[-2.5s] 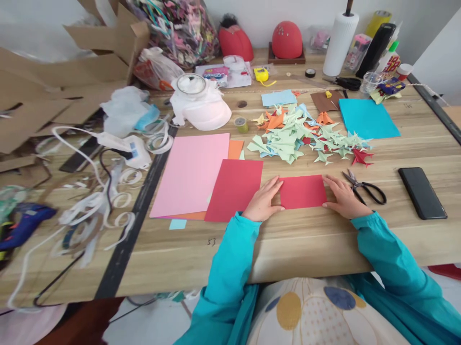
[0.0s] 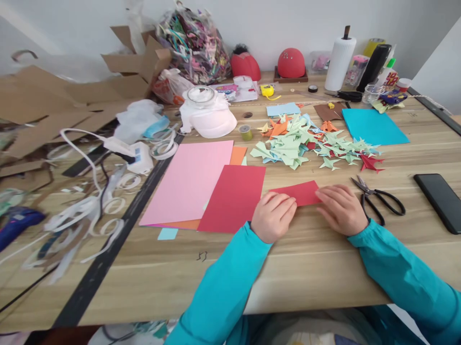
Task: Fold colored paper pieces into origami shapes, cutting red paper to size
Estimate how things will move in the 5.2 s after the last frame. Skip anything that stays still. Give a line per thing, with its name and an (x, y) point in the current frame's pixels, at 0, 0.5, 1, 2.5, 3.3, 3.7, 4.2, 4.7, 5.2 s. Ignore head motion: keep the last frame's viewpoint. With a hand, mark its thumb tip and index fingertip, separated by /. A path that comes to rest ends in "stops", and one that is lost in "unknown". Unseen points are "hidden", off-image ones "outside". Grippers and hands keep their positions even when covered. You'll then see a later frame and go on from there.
small red paper sheet: (297, 195) (303, 191) (307, 209) (317, 195) (311, 239) (319, 213) (312, 214) (312, 231) (304, 225)
left hand: (292, 209)/(302, 207) (283, 203)/(293, 198) (284, 196)/(281, 200) (286, 195)/(284, 194) (307, 218)/(310, 220) (292, 203)/(297, 208) (297, 203)/(296, 196) (304, 208)/(306, 217) (293, 199)/(296, 205)
right hand: (322, 206)/(313, 196) (328, 201)/(316, 193) (329, 196)/(327, 197) (339, 180)/(339, 181) (312, 216)/(309, 219) (329, 194)/(331, 197) (327, 194)/(330, 196) (317, 210)/(315, 214) (321, 205)/(323, 210)

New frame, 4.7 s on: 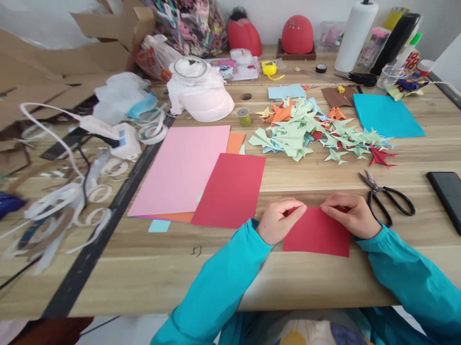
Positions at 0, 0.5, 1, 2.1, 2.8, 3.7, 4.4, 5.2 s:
small red paper sheet: (316, 231) (308, 224) (302, 212) (314, 194) (308, 194) (311, 204) (311, 205) (316, 200)
left hand: (308, 206)/(309, 216) (296, 196)/(299, 203) (284, 188)/(287, 190) (285, 189)/(290, 192) (291, 191)/(290, 188) (286, 186)/(294, 195) (291, 190)/(287, 205) (301, 197)/(295, 191)
right hand: (322, 209)/(319, 212) (327, 204)/(328, 209) (343, 191)/(346, 195) (344, 191)/(338, 189) (337, 194)/(336, 172) (332, 191)/(331, 195) (331, 190)/(330, 195) (341, 182)/(336, 190)

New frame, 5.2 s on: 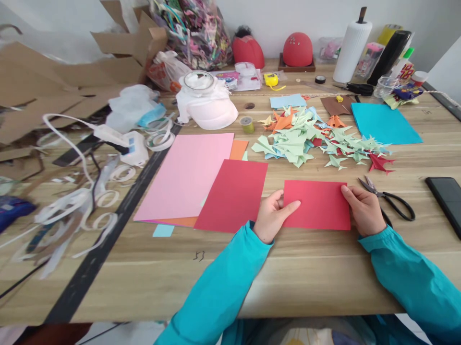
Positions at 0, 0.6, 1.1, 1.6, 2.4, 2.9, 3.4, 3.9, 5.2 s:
small red paper sheet: (317, 205) (306, 196) (308, 197) (310, 197) (308, 198) (299, 192) (311, 193) (311, 183) (295, 194)
left hand: (302, 202)/(296, 196) (297, 198)/(283, 184) (309, 218)/(316, 216) (306, 219)/(310, 217) (309, 220)/(319, 218) (291, 206)/(303, 206) (293, 203)/(299, 203) (287, 192)/(272, 175) (300, 192)/(293, 182)
right hand: (341, 187)/(336, 195) (327, 211)/(318, 212) (323, 217)/(313, 219) (329, 213)/(317, 214) (321, 220)/(311, 222) (339, 202)/(332, 202) (339, 202)/(328, 197) (340, 192)/(337, 189) (349, 199)/(347, 193)

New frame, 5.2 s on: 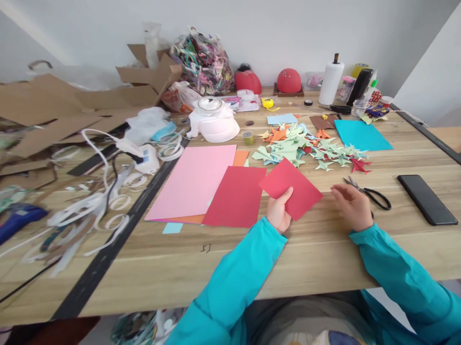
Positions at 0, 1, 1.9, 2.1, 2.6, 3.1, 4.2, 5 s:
small red paper sheet: (290, 189) (277, 187) (277, 188) (280, 189) (281, 188) (278, 187) (276, 188) (280, 190)
black-handled scissors: (367, 192) (334, 184) (327, 206) (327, 207) (326, 207) (324, 210) stops
left hand: (293, 186)/(288, 179) (275, 181)/(276, 180) (272, 182)/(273, 179) (277, 183)/(275, 180) (285, 186)/(279, 179) (284, 182)/(274, 177) (273, 180)/(270, 178) (275, 182)/(268, 179)
right hand: (333, 191)/(332, 188) (337, 176)/(318, 177) (330, 185)/(307, 212) (329, 185)/(303, 210) (325, 188)/(301, 193) (321, 196)/(298, 198) (321, 197)/(297, 198) (330, 192)/(295, 203)

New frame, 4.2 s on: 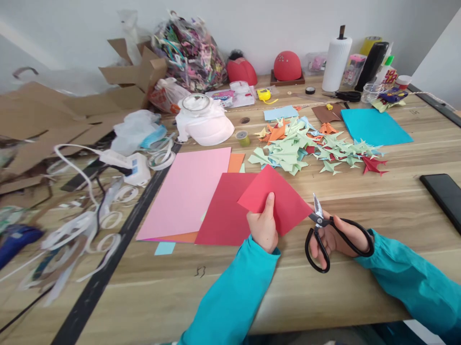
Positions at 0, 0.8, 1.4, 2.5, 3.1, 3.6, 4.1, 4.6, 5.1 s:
small red paper sheet: (275, 201) (279, 204) (278, 203) (277, 204) (287, 211) (285, 208) (278, 205) (265, 200) (275, 203)
black-handled scissors: (329, 230) (330, 232) (331, 231) (336, 231) (336, 237) (335, 232) (342, 222) (341, 236) (344, 236)
left hand: (271, 192)/(267, 189) (273, 195)/(265, 191) (271, 195)/(264, 190) (271, 195)/(266, 189) (284, 200)/(282, 197) (280, 198)/(278, 194) (274, 194)/(271, 189) (263, 188)/(259, 186) (275, 192)/(271, 188)
right hand: (330, 215)/(301, 210) (341, 212)/(298, 220) (350, 203)/(300, 209) (347, 200)/(301, 207) (339, 207)/(298, 222) (342, 200)/(300, 212) (351, 191)/(306, 200) (344, 203)/(301, 215) (343, 203)/(302, 220)

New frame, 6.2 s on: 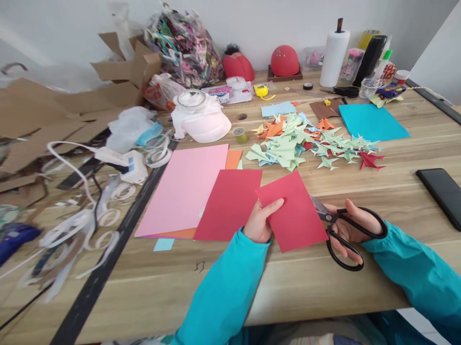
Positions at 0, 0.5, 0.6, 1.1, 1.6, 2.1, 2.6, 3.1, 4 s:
small red paper sheet: (292, 212) (291, 215) (291, 215) (291, 215) (289, 212) (295, 217) (292, 213) (296, 217) (302, 226)
left hand: (285, 199)/(283, 188) (285, 196)/(283, 191) (284, 195)/(282, 191) (283, 195)/(281, 191) (281, 193)/(278, 190) (288, 197)/(284, 193) (284, 196)/(281, 192) (289, 198)/(285, 194) (288, 199)/(288, 198)
right hand: (338, 198)/(305, 216) (340, 195)/(304, 212) (341, 194)/(303, 212) (344, 190)/(304, 202) (347, 189)/(303, 203) (343, 191)/(303, 210) (347, 187)/(302, 204) (345, 189)/(303, 205) (341, 193)/(304, 207)

